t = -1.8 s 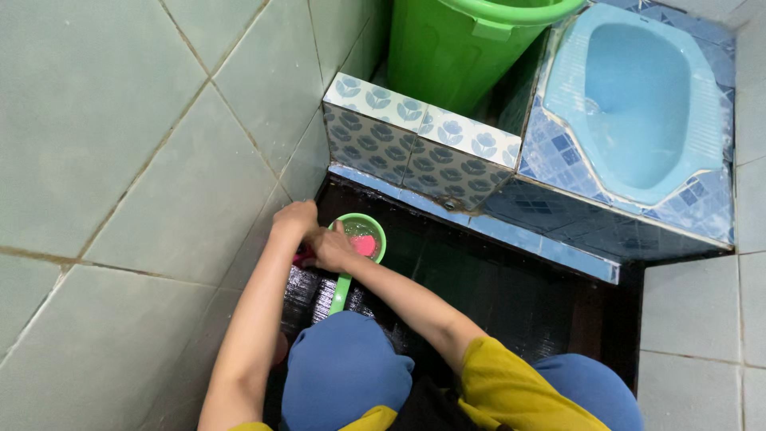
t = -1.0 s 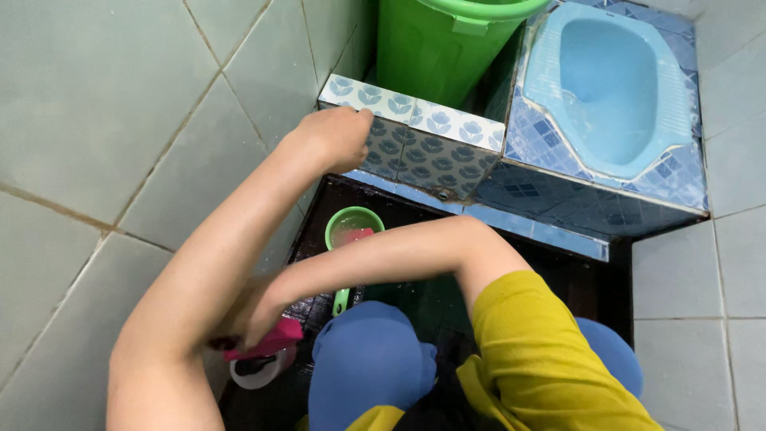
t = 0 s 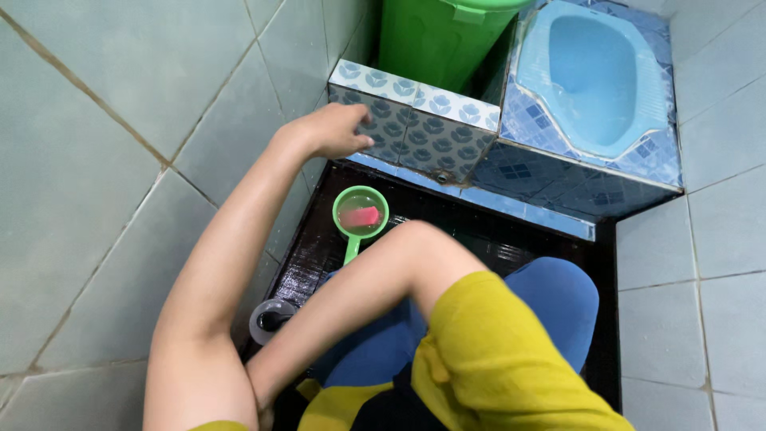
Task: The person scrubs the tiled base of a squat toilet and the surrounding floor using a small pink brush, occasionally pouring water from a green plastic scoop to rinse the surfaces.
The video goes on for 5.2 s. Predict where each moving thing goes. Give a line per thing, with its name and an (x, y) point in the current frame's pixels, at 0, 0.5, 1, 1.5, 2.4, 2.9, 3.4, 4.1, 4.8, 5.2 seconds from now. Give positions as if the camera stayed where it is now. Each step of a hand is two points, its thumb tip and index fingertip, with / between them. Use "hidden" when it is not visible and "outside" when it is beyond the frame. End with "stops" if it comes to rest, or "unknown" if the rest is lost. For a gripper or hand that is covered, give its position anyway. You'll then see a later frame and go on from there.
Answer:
small pink scrub brush: (359, 217) (359, 217) (386, 196) (412, 174) (376, 164) (385, 159) (375, 160) (378, 160) (499, 105) (475, 105)
green plastic water scoop: (360, 214) (367, 219) (413, 198) (453, 201) stops
translucent soap bottle with black pump: (273, 322) (273, 322) (273, 322) (291, 305) (357, 182) (363, 167) (361, 175) (362, 178) (357, 167) (357, 167)
left hand: (369, 144)/(364, 121) (306, 307)/(298, 268) (288, 308)/(290, 270) (301, 310)/(286, 287) (356, 162)/(349, 149) (361, 148)/(362, 137) (365, 126)/(359, 141) (365, 128)/(360, 146) (388, 90)/(377, 88) (381, 86)/(372, 69)
right hand: (270, 350)/(243, 358) (359, 213)/(363, 211) (406, 204)/(408, 202) (413, 182)/(419, 182) (379, 152)/(370, 156) (395, 145)/(378, 150) (385, 146)/(368, 151) (391, 147)/(372, 152) (486, 109)/(503, 94) (470, 115)/(476, 92)

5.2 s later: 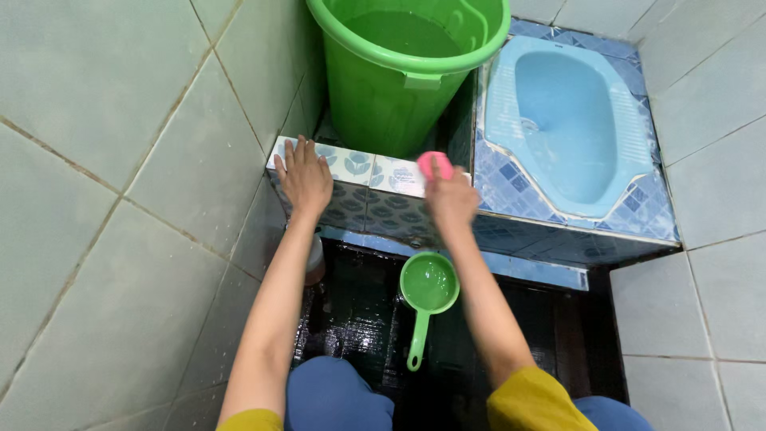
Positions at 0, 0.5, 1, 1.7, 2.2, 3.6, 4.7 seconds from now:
small pink scrub brush: (434, 168) (385, 157) (296, 125) (413, 149) (308, 150) (506, 140) (545, 196)
left hand: (323, 159)/(310, 141) (306, 163)/(291, 146) (288, 180)/(277, 165) (281, 184)/(265, 158) (296, 186)/(283, 159) (466, 181)/(451, 170) (468, 170)/(451, 164)
right hand: (431, 181)/(433, 155) (383, 171)/(382, 143) (295, 138)/(290, 112) (403, 161)/(412, 134) (310, 165)/(310, 137) (496, 153)/(503, 130) (529, 206)/(540, 177)

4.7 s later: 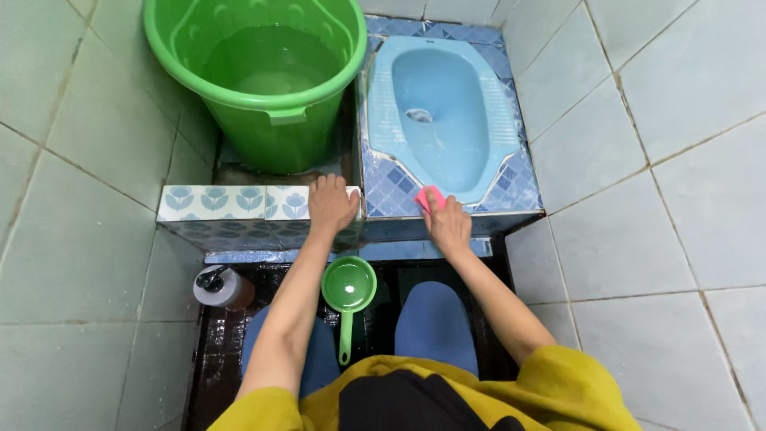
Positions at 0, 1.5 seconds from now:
small pink scrub brush: (431, 200) (513, 180)
right hand: (420, 211)/(422, 184) (498, 187)/(516, 170)

